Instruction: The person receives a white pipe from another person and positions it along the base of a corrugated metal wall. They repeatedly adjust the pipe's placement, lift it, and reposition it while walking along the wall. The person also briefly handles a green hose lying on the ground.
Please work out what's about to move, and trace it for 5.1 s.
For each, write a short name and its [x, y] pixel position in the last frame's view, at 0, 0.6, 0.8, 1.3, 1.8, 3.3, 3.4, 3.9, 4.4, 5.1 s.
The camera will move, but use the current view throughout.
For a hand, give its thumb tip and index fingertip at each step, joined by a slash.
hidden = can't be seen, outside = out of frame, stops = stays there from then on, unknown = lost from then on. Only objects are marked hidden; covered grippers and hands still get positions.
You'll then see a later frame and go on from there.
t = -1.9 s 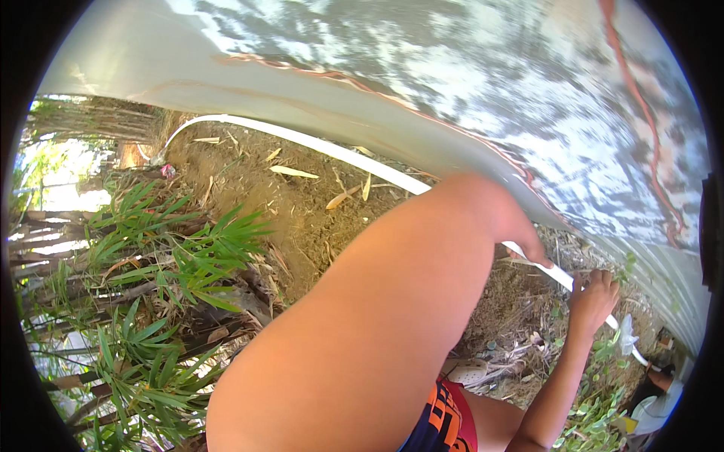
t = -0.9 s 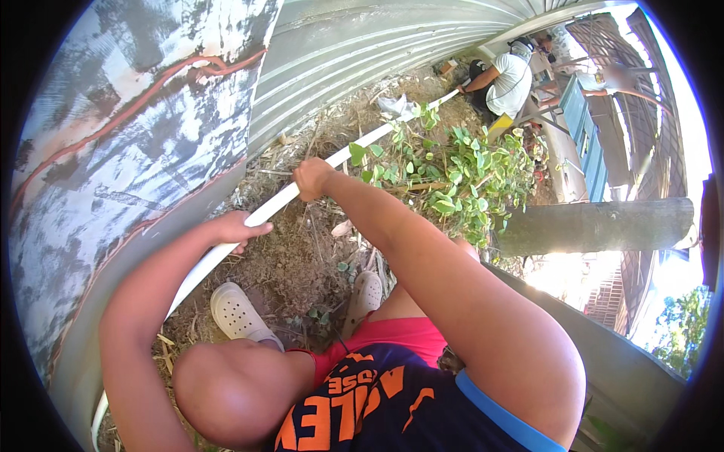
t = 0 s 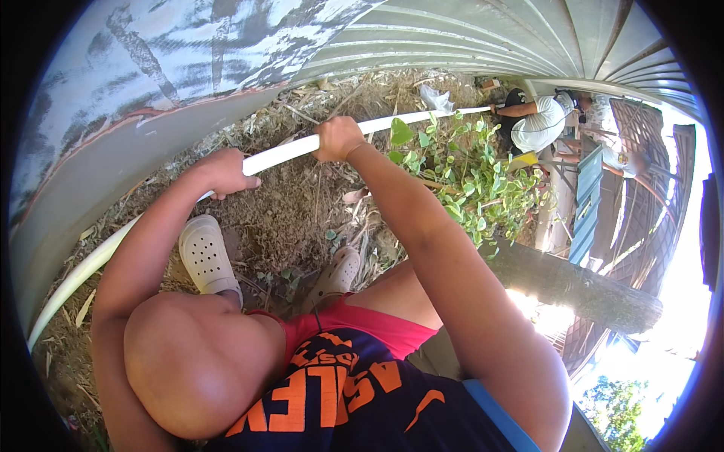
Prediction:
long white pipe: [281, 154] [280, 158] [279, 161] [283, 170] [284, 171] [285, 172] [285, 170] [294, 170] [296, 160] [293, 152]
left hand: [253, 184]/[234, 181] [252, 187]/[234, 186] [250, 192]/[233, 188] [253, 199]/[240, 190] [253, 201]/[241, 192] [254, 200]/[241, 192] [255, 201]/[241, 193] [262, 197]/[250, 191] [265, 187]/[254, 183] [260, 177]/[254, 170]
right hand: [314, 147]/[323, 142] [315, 148]/[321, 141] [315, 152]/[322, 145] [322, 161]/[325, 152] [323, 161]/[326, 152] [321, 162]/[325, 152] [322, 163]/[326, 152] [328, 163]/[332, 152] [329, 153]/[334, 145] [326, 146]/[330, 137]

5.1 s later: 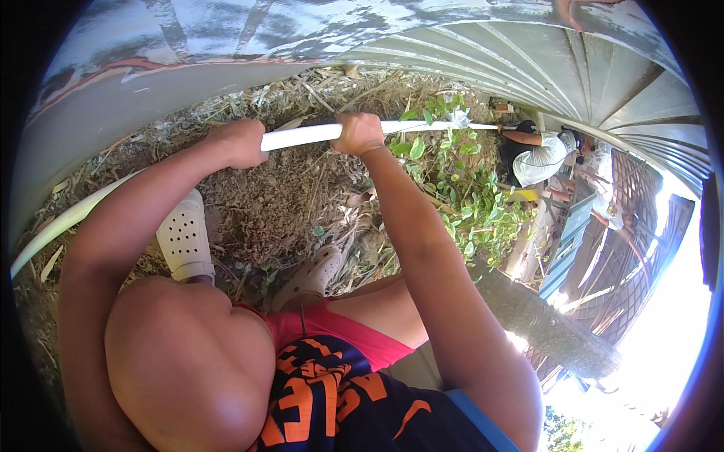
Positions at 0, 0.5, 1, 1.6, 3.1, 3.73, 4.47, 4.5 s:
long white pipe: [300, 136] [296, 136] [295, 136] [297, 138] [312, 131] [306, 128] [301, 107] [303, 107]
left hand: [258, 157]/[253, 147] [256, 157]/[254, 147] [255, 156]/[252, 146] [258, 158]/[256, 147] [258, 154]/[254, 145] [247, 154]/[240, 140] [252, 137]/[243, 117] [253, 140]/[248, 116]
right hand: [335, 137]/[341, 128] [334, 134]/[339, 129] [331, 134]/[338, 128] [332, 135]/[338, 129] [383, 122]/[404, 113] [401, 111]/[400, 125] [393, 93]/[392, 108] [395, 94]/[393, 109]

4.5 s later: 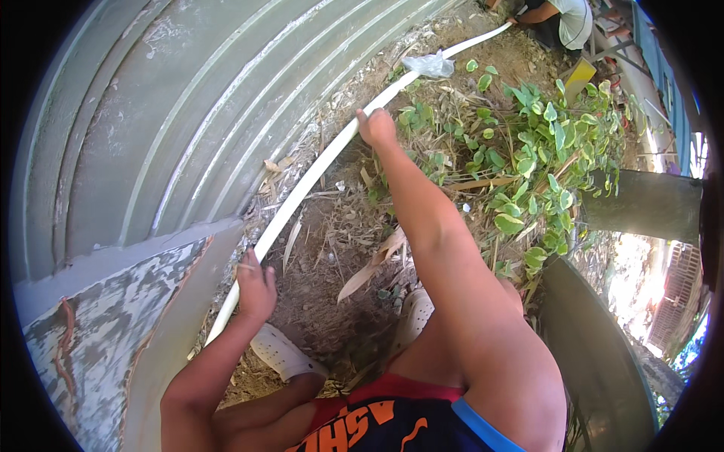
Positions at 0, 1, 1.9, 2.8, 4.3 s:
long white pipe: [288, 209] [308, 175] [306, 180] stops
left hand: [272, 267]/[255, 254] [288, 213]/[275, 218] stops
right hand: [356, 110]/[375, 118] [354, 110]/[381, 110] [353, 111]/[382, 108] [354, 111]/[384, 108] [335, 152]/[365, 109]

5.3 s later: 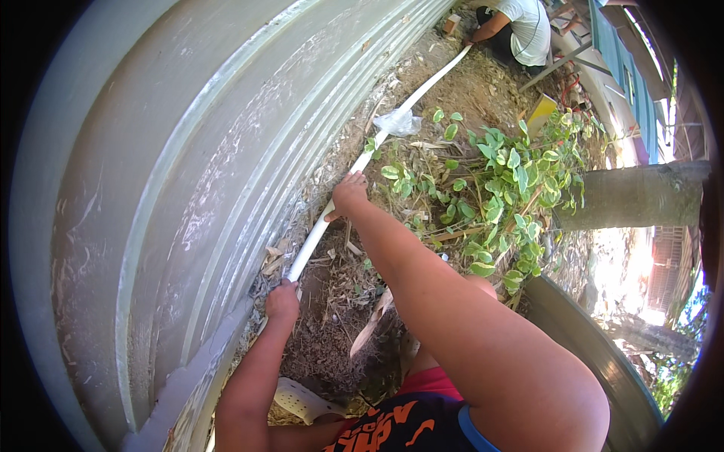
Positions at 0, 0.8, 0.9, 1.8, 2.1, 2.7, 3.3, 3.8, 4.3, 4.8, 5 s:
long white pipe: [307, 250] [307, 252] [307, 251] [306, 250] [307, 246] [301, 238] [276, 256] stops
left hand: [295, 283]/[286, 290] [295, 283]/[286, 290] [295, 283]/[286, 290] [295, 281]/[287, 289] [295, 281]/[286, 288] [292, 277]/[282, 282] [315, 391]/[321, 386] outside unknown

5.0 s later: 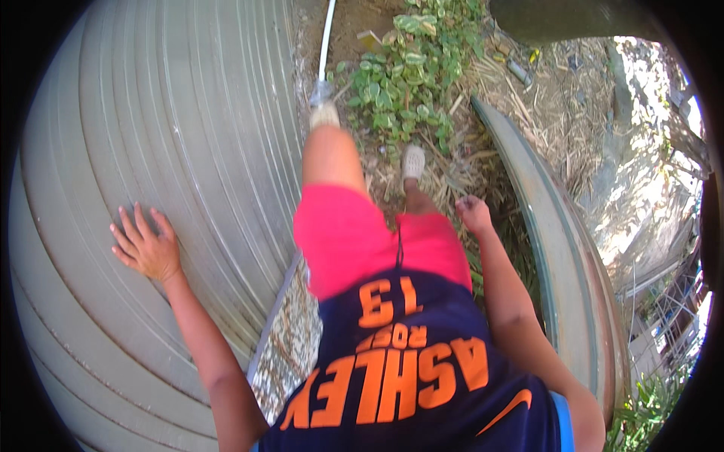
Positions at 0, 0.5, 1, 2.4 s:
left hand: [150, 211]/[134, 205] [119, 71]/[107, 67] unknown
right hand: [458, 206]/[460, 209] [488, 118]/[487, 126] [553, 32]/[557, 49] unknown

